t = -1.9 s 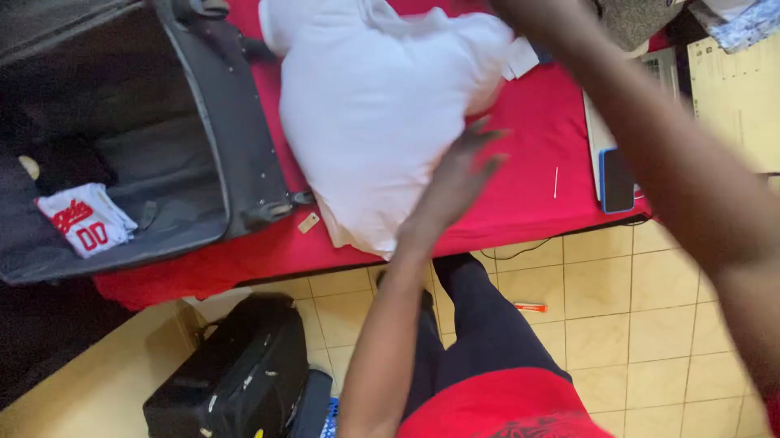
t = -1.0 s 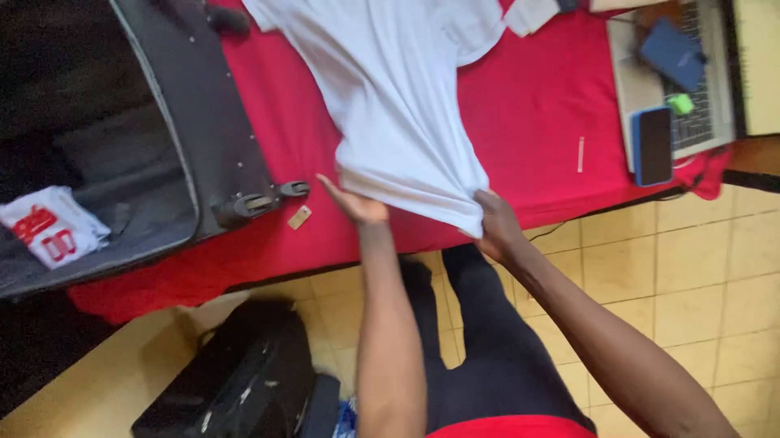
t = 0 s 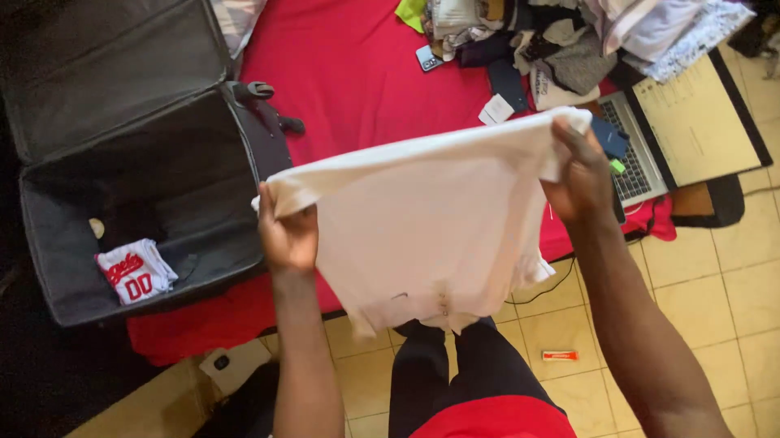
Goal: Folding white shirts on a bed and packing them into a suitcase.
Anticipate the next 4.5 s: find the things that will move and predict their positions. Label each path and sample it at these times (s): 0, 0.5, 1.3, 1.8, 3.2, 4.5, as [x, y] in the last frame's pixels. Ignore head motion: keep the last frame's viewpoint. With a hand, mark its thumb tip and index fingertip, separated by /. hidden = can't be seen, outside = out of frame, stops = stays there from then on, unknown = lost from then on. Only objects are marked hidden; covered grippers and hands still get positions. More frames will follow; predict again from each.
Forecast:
white polo shirt: [427, 225] [397, 83] [426, 171] [423, 189] [423, 194] [436, 168]
left hand: [254, 192]/[270, 182] [179, 121]/[201, 103] [370, 279]/[371, 281] [397, 328]/[399, 331] [475, 104]/[470, 100] [479, 96]/[481, 101]
right hand: [562, 124]/[558, 113] outside [526, 236]/[524, 241] [527, 271]/[527, 269] [485, 139]/[484, 143] [477, 139]/[476, 132]

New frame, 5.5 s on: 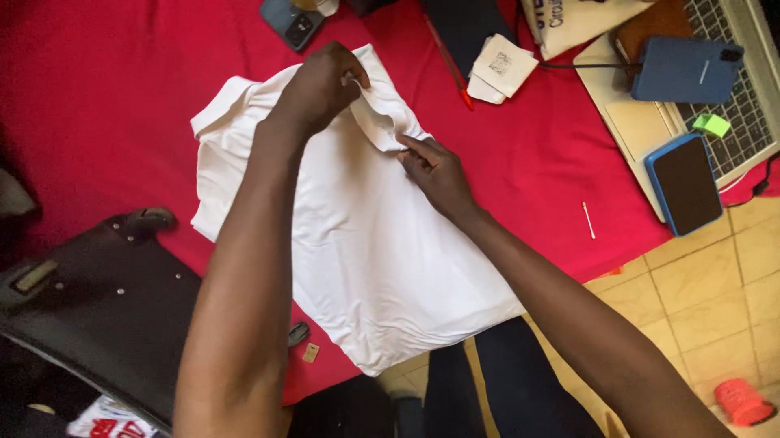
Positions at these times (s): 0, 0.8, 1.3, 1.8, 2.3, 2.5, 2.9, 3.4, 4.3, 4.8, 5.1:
white polo shirt: [353, 213] [305, 220] [298, 236] [285, 234] [294, 234] [295, 238] [308, 226] [261, 243] [309, 220] [364, 241] [366, 238]
left hand: [354, 86]/[360, 79] [269, 257]/[265, 251] [249, 223]/[266, 218] [232, 232]/[235, 228] [230, 236]/[235, 232] [221, 238]/[228, 232] [215, 232]/[237, 225] [206, 256]/[208, 244] [244, 241]/[249, 229] [223, 224]/[204, 225] [223, 232]/[214, 231]
right hand: [399, 160]/[395, 138] [318, 198]/[320, 192] [191, 215]/[172, 193] [223, 198]/[229, 190] [216, 192]/[220, 184] [147, 249]/[135, 245] [168, 210]/[172, 206] [179, 197]/[189, 211] [286, 200]/[277, 191] [404, 102]/[406, 99] [359, 109]/[370, 89]

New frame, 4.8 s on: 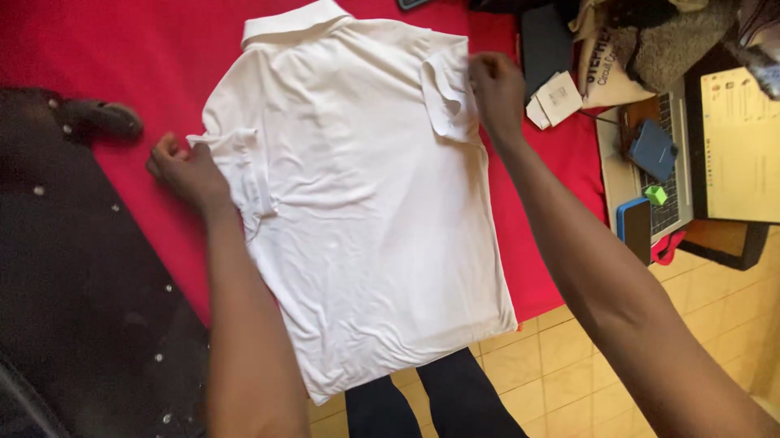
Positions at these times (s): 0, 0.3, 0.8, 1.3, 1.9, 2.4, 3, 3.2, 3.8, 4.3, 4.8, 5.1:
white polo shirt: [366, 201] [363, 201] [347, 200] [340, 146] [340, 146] [340, 146] [342, 173] [339, 174] [319, 160] [319, 160] [312, 170] [320, 162]
left hand: [189, 140]/[161, 131] [185, 150]/[169, 146] [210, 67]/[192, 63] [186, 62]/[123, 38] [281, 211]/[235, 189] [266, 316]/[237, 315] [262, 323]/[265, 328] [273, 337]/[270, 336] [282, 349]/[268, 346] [237, 280]/[231, 274] [101, 112]/[82, 120] [92, 78]/[80, 95]
right hand: [474, 60]/[471, 60] [457, 41]/[468, 29] unknown

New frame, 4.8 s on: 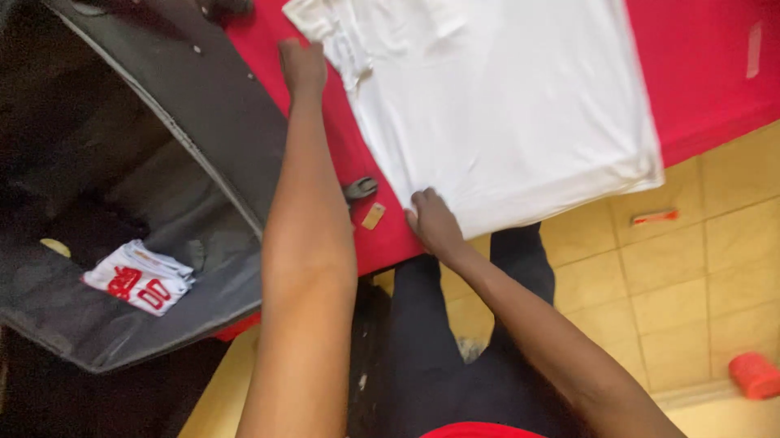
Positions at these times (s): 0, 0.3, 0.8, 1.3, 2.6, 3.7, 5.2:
white polo shirt: [487, 73] [492, 70] [454, 60] [452, 66] [466, 81] [412, 79] [464, 42]
left hand: [316, 44]/[304, 55] [311, 11]/[303, 31] outside outside [437, 193]/[432, 187] [421, 240]/[418, 234] outside
right hand: [406, 212]/[414, 203] [398, 214]/[408, 201] [386, 204]/[397, 200] [408, 210]/[411, 205] [461, 231]/[466, 225] [483, 253]/[487, 251] [613, 121]/[606, 91]

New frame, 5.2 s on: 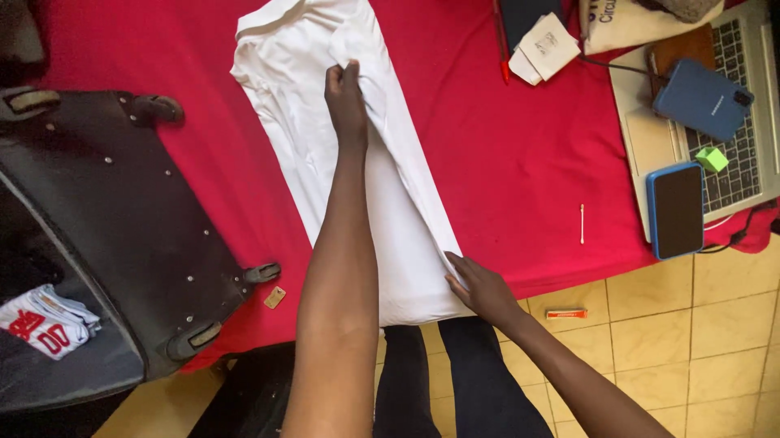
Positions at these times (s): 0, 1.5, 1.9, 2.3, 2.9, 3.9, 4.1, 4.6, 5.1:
white polo shirt: [360, 164] [397, 148] [380, 135] [376, 139] [373, 160] [373, 160] [373, 160] [389, 163] [386, 162]
left hand: [354, 59]/[357, 71] [467, 255]/[466, 244] [452, 265]/[451, 265] [442, 294]/[434, 289] [409, 251]/[416, 244] [359, 353]/[358, 353] [332, 324]/[331, 318] [362, 287]/[354, 291] [355, 299]/[348, 299]
right hand: [447, 279]/[449, 252] [461, 306]/[462, 291] [448, 253]/[448, 242] [411, 176]/[413, 164] [434, 252]/[438, 251] [485, 321]/[486, 312] [476, 301]/[480, 291] [465, 287]/[471, 285] [468, 297]/[478, 287]

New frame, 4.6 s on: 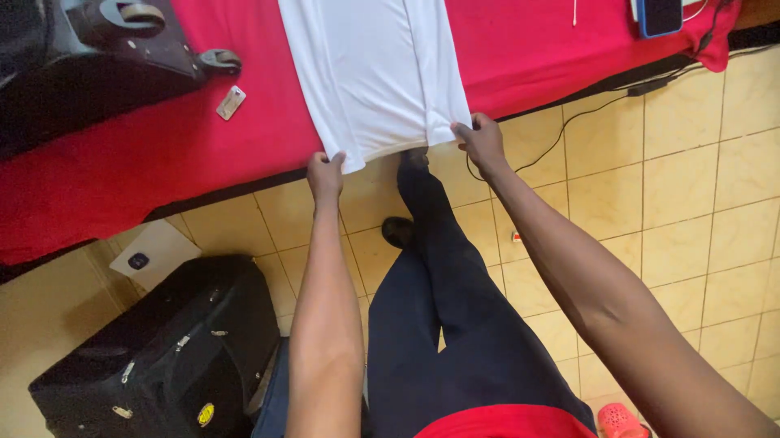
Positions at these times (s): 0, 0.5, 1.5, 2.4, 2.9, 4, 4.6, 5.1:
white polo shirt: [372, 36] [370, 26] [351, 20] [355, 9] [345, 2] outside [333, 1] [337, 7]
left hand: [345, 152]/[335, 162] [338, 154]/[330, 160] [327, 158]/[319, 164] [346, 155]/[326, 138] [334, 148]/[321, 131] [327, 154]/[324, 146] [313, 158]/[314, 145] [310, 156]/[307, 149]
right hand: [453, 123]/[458, 127] [457, 126]/[468, 109] [423, 135]/[423, 123] [423, 131]/[416, 104] [419, 126]/[411, 109] [417, 146]/[412, 133] [419, 142]/[411, 127] [435, 134]/[420, 126]

